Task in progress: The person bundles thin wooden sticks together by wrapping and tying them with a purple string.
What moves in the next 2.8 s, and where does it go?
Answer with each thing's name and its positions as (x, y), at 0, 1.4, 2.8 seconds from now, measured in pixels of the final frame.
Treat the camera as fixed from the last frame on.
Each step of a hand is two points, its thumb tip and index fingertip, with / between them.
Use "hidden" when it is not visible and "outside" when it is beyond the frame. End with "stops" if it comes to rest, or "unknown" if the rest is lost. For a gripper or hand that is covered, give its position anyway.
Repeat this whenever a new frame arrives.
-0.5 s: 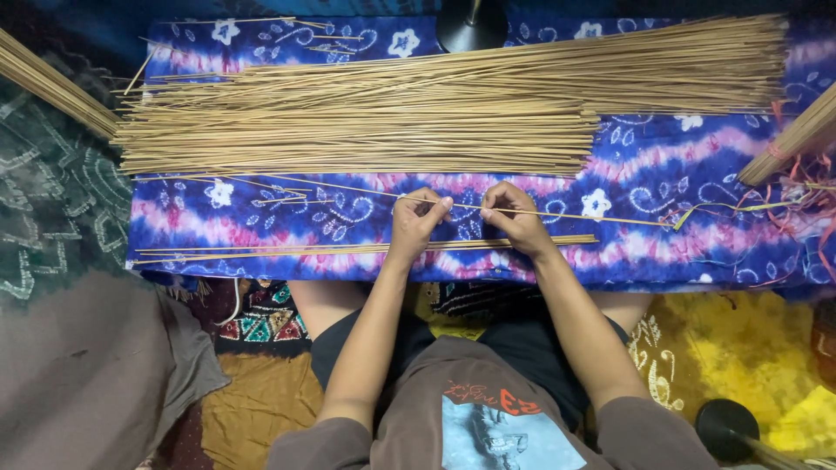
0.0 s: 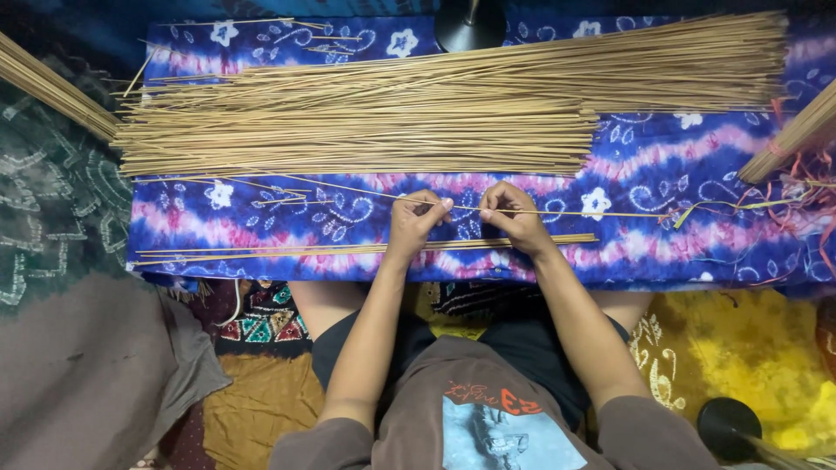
thin wooden stick: (462, 208) (463, 209) (447, 199)
left hand: (453, 202)/(447, 217) (457, 206)/(451, 221) (450, 198)/(455, 196)
right hand: (481, 213)/(494, 212) (487, 214)/(512, 215) (492, 201)/(502, 197)

